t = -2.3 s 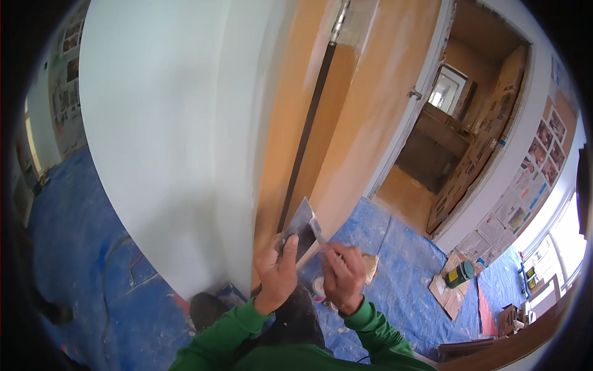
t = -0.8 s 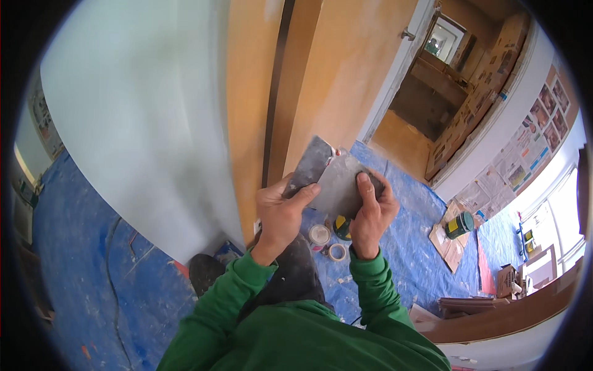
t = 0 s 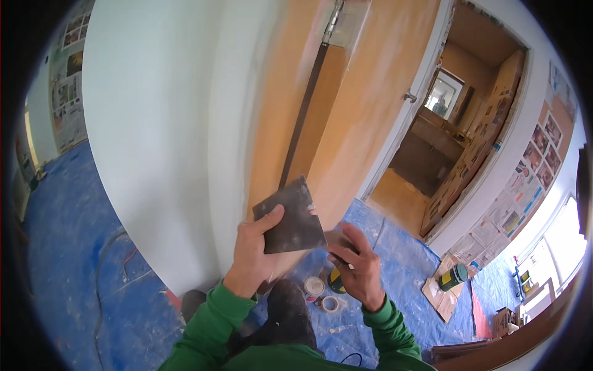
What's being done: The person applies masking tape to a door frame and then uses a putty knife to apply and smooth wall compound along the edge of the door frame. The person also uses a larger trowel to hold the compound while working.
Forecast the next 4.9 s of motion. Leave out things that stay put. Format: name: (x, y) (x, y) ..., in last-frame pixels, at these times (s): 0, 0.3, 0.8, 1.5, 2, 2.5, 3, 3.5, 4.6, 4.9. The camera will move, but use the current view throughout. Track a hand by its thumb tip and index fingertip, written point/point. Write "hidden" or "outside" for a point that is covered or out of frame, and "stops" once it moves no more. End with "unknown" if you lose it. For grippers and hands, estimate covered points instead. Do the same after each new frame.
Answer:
dark metal putty scraper blade: (290, 218) (264, 183) (275, 192) (272, 193) (274, 198) (273, 193) (273, 223) (242, 184) (250, 193) (264, 196)
gray metal putty scraper with black grip: (339, 244) (338, 210) (316, 199) (303, 202) (314, 215) (323, 222) (300, 233) (332, 212) (324, 213) (311, 208)
left hand: (281, 208)/(292, 199) (250, 186)/(255, 176) (271, 202)/(272, 196) (269, 204)/(272, 197) (267, 185)/(280, 184) (278, 206)/(279, 196) (264, 205)/(282, 204) (229, 165)/(247, 164) (238, 187)/(244, 180) (260, 199)/(262, 195)
right hand: (335, 260)/(330, 244) (342, 232)/(337, 210) (318, 222)/(317, 196) (307, 228)/(307, 201) (317, 236)/(309, 213) (341, 216)/(338, 207) (303, 254)/(289, 236) (334, 236)/(314, 211) (321, 233)/(309, 207) (311, 228)/(301, 201)

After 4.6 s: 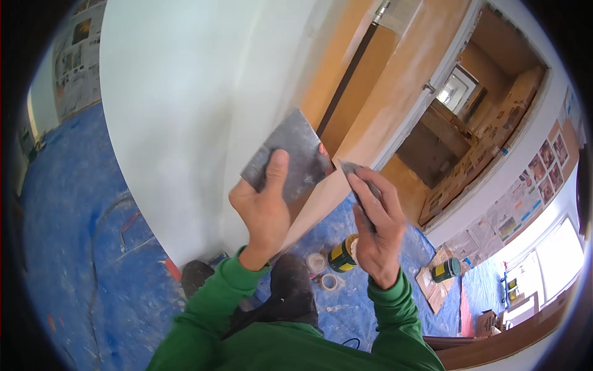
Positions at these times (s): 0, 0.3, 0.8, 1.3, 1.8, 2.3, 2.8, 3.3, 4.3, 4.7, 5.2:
dark metal putty scraper blade: (289, 160) (305, 164) (312, 172) (302, 155) (302, 165) (299, 146) (204, 57) (205, 94) stops
gray metal putty scraper with black grip: (360, 188) (346, 182) (351, 190) (352, 179) (358, 191) (361, 181) (409, 107) (402, 65) (407, 64) (412, 66) (414, 67)
left hand: (279, 151)/(281, 145) (301, 167)/(300, 163) (302, 151)/(315, 154) (308, 142)/(307, 143) (290, 140)/(305, 143) (303, 130)/(305, 131) (191, 32)/(203, 39) (200, 67)/(207, 78) stops
right hand: (353, 209)/(349, 181) (342, 202)/(339, 173) (347, 207)/(347, 179) (363, 204)/(342, 174) (357, 213)/(346, 189) (361, 208)/(343, 177) (401, 139)/(410, 93) (380, 87)/(385, 47) (381, 78)/(388, 46) (385, 85)/(391, 49) (385, 85)/(394, 52)

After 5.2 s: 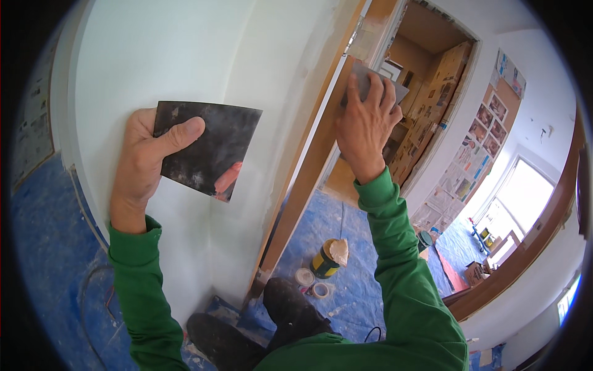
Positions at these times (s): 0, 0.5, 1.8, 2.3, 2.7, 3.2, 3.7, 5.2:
dark metal putty scraper blade: (207, 147) (208, 148) (207, 147) (160, 135) (174, 154) (195, 181) hidden (180, 369)
gray metal putty scraper with black grip: (375, 88) (373, 82) (370, 80) (382, 192) (374, 247) (296, 309) (252, 340) (193, 337)
left hand: (201, 122)/(205, 131) (201, 121)/(208, 129) (202, 123)/(204, 129) (132, 118)/(139, 106) unknown
right hand: (351, 107)/(357, 77) (348, 98)/(355, 69) (349, 99)/(353, 70) (372, 206)/(381, 182) (375, 256)/(376, 241) (305, 305)/(293, 306) (258, 328)/(246, 336) (184, 321)/(173, 318)

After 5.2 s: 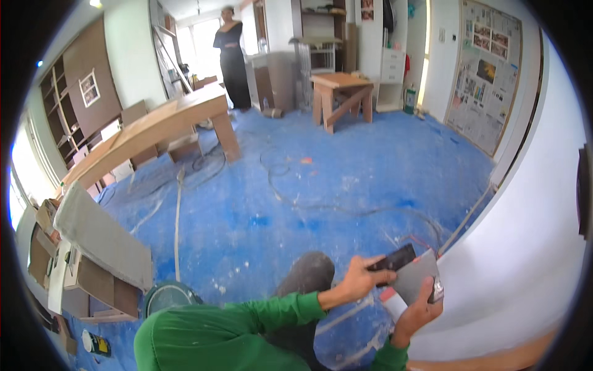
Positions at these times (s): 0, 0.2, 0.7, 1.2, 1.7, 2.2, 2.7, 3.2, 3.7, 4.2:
dark metal putty scraper blade: (393, 262) (387, 282) (426, 180) (423, 179) (413, 178) (407, 178) (393, 207) (375, 238) (427, 276) (441, 300)
gray metal putty scraper with black grip: (413, 286) (420, 290) (411, 324) (415, 335) (408, 316) (408, 325) (399, 324) (427, 290) (446, 310) (458, 347)
left hand: (395, 272)/(396, 269) (389, 282)/(392, 273) (423, 185)/(428, 137) (417, 192)/(427, 141) (433, 145)/(449, 121) (403, 184)/(418, 153) (444, 162)/(455, 139) (374, 227)/(382, 228) (431, 270)/(432, 265) (446, 300)/(451, 290)
right hand: (430, 279)/(430, 274) (434, 285)/(430, 280) (422, 325)/(417, 326) (428, 332)/(425, 328) (421, 316)/(421, 310) (424, 325)/(420, 320) (415, 323)/(413, 319) (442, 297)/(441, 288) (440, 314)/(451, 297) (443, 358)/(459, 338)

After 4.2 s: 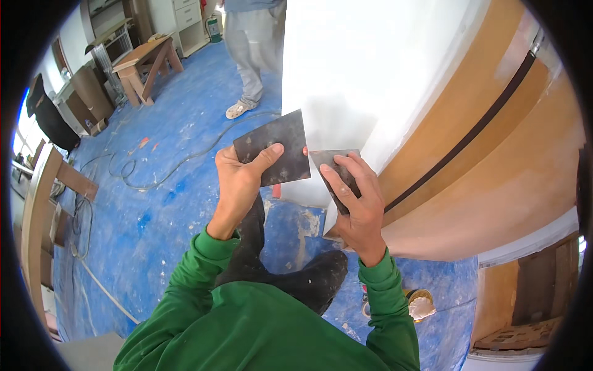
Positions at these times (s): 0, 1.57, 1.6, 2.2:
dark metal putty scraper blade: (274, 150) (342, 88) (342, 88) (337, 84)
gray metal putty scraper with black grip: (337, 176) (559, 118) stops
left hand: (278, 147)/(279, 137) (342, 87)/(350, 86) stops
right hand: (337, 195)/(325, 168) (539, 135)/(548, 91) stops

